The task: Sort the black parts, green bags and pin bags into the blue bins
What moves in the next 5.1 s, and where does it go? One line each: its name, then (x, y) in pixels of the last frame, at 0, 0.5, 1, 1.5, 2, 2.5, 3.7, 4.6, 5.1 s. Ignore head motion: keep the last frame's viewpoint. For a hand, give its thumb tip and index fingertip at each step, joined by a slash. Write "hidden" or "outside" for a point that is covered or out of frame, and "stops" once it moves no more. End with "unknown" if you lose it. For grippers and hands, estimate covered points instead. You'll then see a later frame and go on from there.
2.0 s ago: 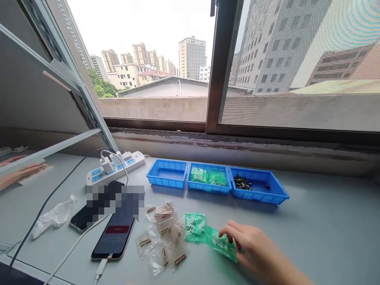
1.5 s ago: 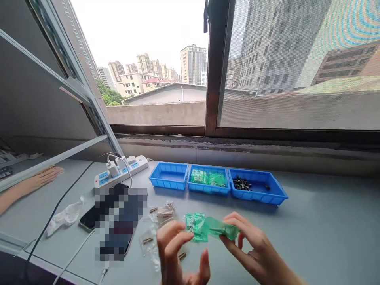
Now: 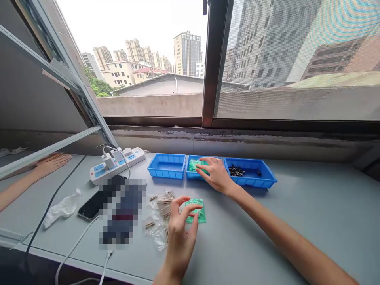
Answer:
green plastic bag: (196, 211) (196, 211) (214, 199) (215, 212) (214, 218) (204, 166) (200, 166) hidden hidden
clear pin bag: hidden hidden hidden hidden hidden hidden (197, 202) (205, 203) (192, 184)
left hand: (193, 212)/(201, 210) (183, 207)/(181, 195) (193, 214)/(191, 198) (203, 213)/(204, 212) (200, 214)/(205, 217) (187, 205)/(187, 195) (202, 217)/(193, 200) (199, 202)/(200, 206) (191, 198)/(192, 190)
right hand: (196, 170)/(194, 169) (192, 190)/(191, 177) (214, 205)/(214, 202) (216, 216)/(215, 215) (222, 217)/(221, 224) (208, 168)/(208, 160) (199, 203)/(199, 200) (211, 205)/(206, 213) (191, 177)/(188, 177)

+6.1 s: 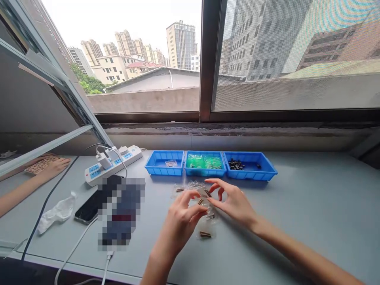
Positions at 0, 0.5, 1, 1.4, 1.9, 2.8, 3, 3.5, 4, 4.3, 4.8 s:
clear pin bag: (206, 194) (208, 194) (206, 202) (204, 197) (206, 205) (212, 207) (209, 200) (205, 192) (174, 157) (167, 164) (167, 164)
left hand: (201, 208)/(205, 213) (201, 205)/(207, 207) (206, 213)/(203, 219) (203, 204)/(198, 201) (206, 206)/(204, 210) (199, 201)/(202, 203) (199, 201)/(203, 204) (190, 197)/(194, 199) (180, 199)/(191, 201) stops
right hand: (208, 198)/(203, 184) (213, 189)/(212, 195) (217, 198)/(212, 193) (213, 197)/(210, 198) (209, 210)/(203, 203) (217, 205)/(212, 208) (220, 203)/(213, 211) (210, 188)/(208, 184) (184, 158)/(180, 155) (196, 161)/(193, 160) (194, 163)/(191, 160)

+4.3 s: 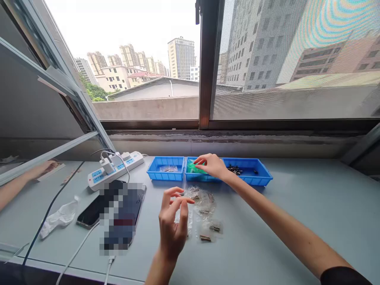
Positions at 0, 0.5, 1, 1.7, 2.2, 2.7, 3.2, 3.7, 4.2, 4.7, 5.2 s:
clear pin bag: (205, 237) (205, 237) (205, 237) (205, 237) (211, 213) (216, 201) (218, 194) (227, 192) (176, 160) (175, 169) (175, 169)
clear pin bag: (215, 228) (215, 228) (215, 228) (215, 228) (215, 228) (215, 228) (215, 228) (215, 228) (215, 228) (224, 211) (224, 196)
left hand: (182, 201)/(193, 204) (184, 200)/(193, 204) (187, 202)/(195, 206) (191, 198)/(191, 199) (206, 188)/(204, 194) (217, 188)/(213, 192) (223, 190)/(217, 195) (221, 187)/(220, 187) (174, 161)/(176, 165) (169, 163)/(168, 160) (208, 182)/(202, 185)
right hand: (196, 166)/(193, 166) (195, 168)/(191, 165) (197, 166)/(194, 164) (215, 246)/(204, 219) (214, 214)/(209, 202) (216, 198)/(216, 197) (219, 193)/(219, 191) (228, 187)/(227, 191) (223, 196)/(223, 197) (222, 209)/(221, 201) (222, 195)/(221, 198)

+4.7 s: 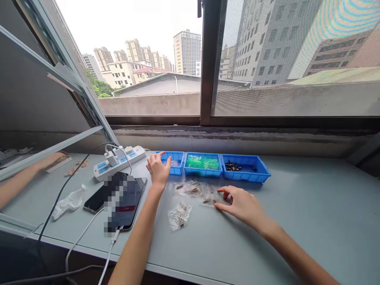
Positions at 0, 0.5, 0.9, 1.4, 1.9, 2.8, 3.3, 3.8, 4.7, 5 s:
clear pin bag: (218, 203) (218, 189) (215, 181) (217, 180) (174, 155) (171, 163) (171, 163) (171, 163) hidden hidden
clear pin bag: (207, 201) (207, 201) (207, 201) (207, 201) (207, 201) (209, 200) (210, 198) (216, 198) (212, 191) (212, 186)
clear pin bag: (183, 208) (183, 208) (183, 208) (183, 208) (183, 208) (183, 208) (183, 208) (182, 211) (195, 209) (195, 209)
left hand: (168, 157)/(167, 154) (204, 176)/(198, 178) (216, 187)/(211, 187) (215, 182)/(212, 181) (172, 155)/(172, 159) (199, 183)/(197, 187) (199, 189)/(198, 191) (189, 212)/(179, 212) (208, 193)/(199, 195) (217, 185)/(209, 190)
right hand: (217, 203)/(217, 195) (217, 189)/(216, 191) (216, 187)/(215, 184) (222, 184)/(218, 187) (219, 189)/(214, 187) (211, 204)/(203, 188) (210, 203)/(207, 194) (211, 204)/(210, 195) (219, 198)/(212, 191) (213, 191)/(211, 179)

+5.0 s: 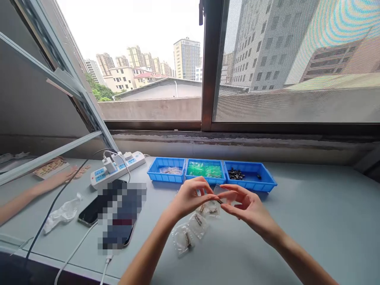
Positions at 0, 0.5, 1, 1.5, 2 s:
clear pin bag: (217, 198) (221, 200) (168, 158) (172, 170) hidden
left hand: (222, 197)/(213, 201) (220, 193)/(216, 195) (169, 162)/(169, 167) (164, 168)/(165, 170) (174, 166)/(175, 170)
right hand: (218, 203)/(215, 189) (225, 196)/(221, 199) (223, 194)/(220, 183) (217, 205)/(212, 199) (203, 237)/(191, 227)

